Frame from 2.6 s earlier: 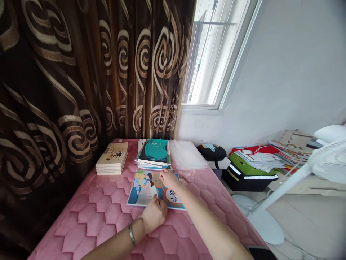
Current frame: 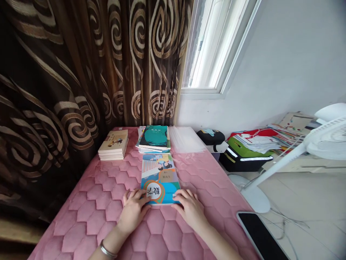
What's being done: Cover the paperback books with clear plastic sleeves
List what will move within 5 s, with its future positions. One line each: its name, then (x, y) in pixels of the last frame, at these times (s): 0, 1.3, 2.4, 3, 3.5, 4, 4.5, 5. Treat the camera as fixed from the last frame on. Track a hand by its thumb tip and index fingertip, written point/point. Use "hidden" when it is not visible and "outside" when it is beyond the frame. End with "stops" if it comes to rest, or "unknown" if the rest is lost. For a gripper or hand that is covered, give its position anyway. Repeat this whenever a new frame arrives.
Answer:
blue math textbook: (159, 178) (160, 178) (160, 178) (157, 180) (150, 183) (162, 173) (161, 169) (161, 169)
left hand: (147, 203)/(152, 198) (143, 204)/(150, 202) (148, 204)/(152, 201) (157, 209)/(159, 202) (132, 208)/(136, 200) (142, 176)/(142, 169) (150, 178)/(157, 174) (160, 183)/(163, 182)
right hand: (174, 203)/(173, 202) (178, 203)/(174, 199) (177, 198)/(174, 199) (158, 168)/(156, 167) (161, 165)/(163, 162) (183, 174)/(183, 173) (182, 170)/(182, 170) (164, 181)/(163, 184)

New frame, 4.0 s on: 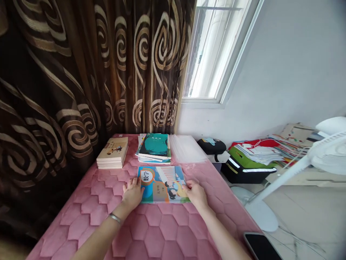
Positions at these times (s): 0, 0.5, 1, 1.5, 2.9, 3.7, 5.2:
blue math textbook: (162, 184) (161, 180) (161, 180) (162, 181) (161, 181) (161, 180) (155, 206)
left hand: (140, 187)/(141, 179) (149, 190)/(156, 186) (160, 195)/(163, 194) (141, 195)/(145, 196) (136, 196)/(141, 196) (148, 197)/(152, 195) (131, 213)/(141, 211)
right hand: (184, 186)/(185, 185) (183, 182)/(183, 182) (164, 194)/(163, 197) (186, 195)/(186, 198) (187, 196)/(186, 199) (173, 196)/(172, 199) (174, 203)/(177, 203)

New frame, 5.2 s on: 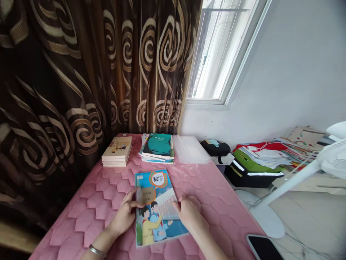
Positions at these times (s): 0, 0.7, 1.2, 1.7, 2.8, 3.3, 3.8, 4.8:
blue math textbook: (157, 204) (159, 201) (162, 195) (164, 186) (171, 167) (170, 167) (168, 193) (104, 203)
left hand: (135, 209)/(144, 208) (142, 192)/(146, 196) (147, 183)/(145, 184) (149, 178)/(148, 171) (150, 169)/(152, 167) (149, 171)/(152, 167) (154, 183)/(150, 184) unknown
right hand: (177, 202)/(179, 202) (174, 200)/(175, 195) unknown

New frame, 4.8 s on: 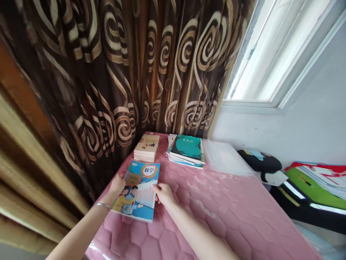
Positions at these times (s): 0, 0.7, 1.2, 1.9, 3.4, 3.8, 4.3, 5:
blue math textbook: (138, 188) (132, 183) (132, 183) (130, 181) (135, 178) stops
clear plastic sleeve: hidden hidden hidden hidden (224, 154) (226, 155) (228, 214) (215, 217)
right hand: (153, 185)/(155, 192) (145, 181)/(146, 186) (144, 181)/(145, 186) (140, 193)/(140, 185) (219, 168)/(216, 164) (236, 167)/(232, 163) (213, 219)/(208, 225) (238, 198)/(241, 206)

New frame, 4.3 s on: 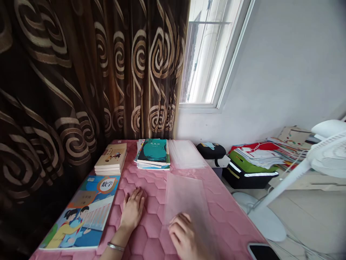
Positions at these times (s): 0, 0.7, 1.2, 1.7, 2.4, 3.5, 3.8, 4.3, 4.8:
clear plastic sleeve: (188, 215) (181, 219) (178, 218) (177, 221) (163, 215) (166, 204) (164, 208) stops
left hand: (141, 199)/(144, 192) (141, 200)/(144, 193) (158, 204)/(161, 202) (156, 222)/(157, 224) (119, 211)/(122, 213) (153, 210)/(151, 195) stops
right hand: (175, 226)/(172, 235) (197, 194)/(200, 200) (191, 192)/(181, 195) (187, 198)/(186, 201) (199, 195)/(202, 204) (181, 206)/(181, 194) (180, 202)/(178, 193) (165, 159)/(165, 162) (165, 163)/(165, 165)

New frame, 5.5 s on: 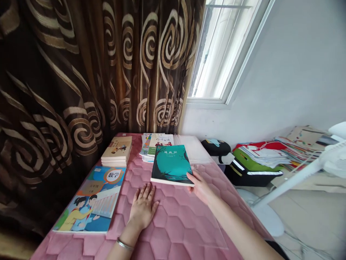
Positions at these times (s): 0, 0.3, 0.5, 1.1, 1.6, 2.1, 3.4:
teal paperback book: (172, 165) (189, 193) (191, 201) (190, 203) (192, 202) stops
right hand: (185, 173)/(186, 173) (210, 210)/(204, 204) (208, 220)/(204, 217) (202, 193)/(208, 207) (204, 194)/(208, 206) stops

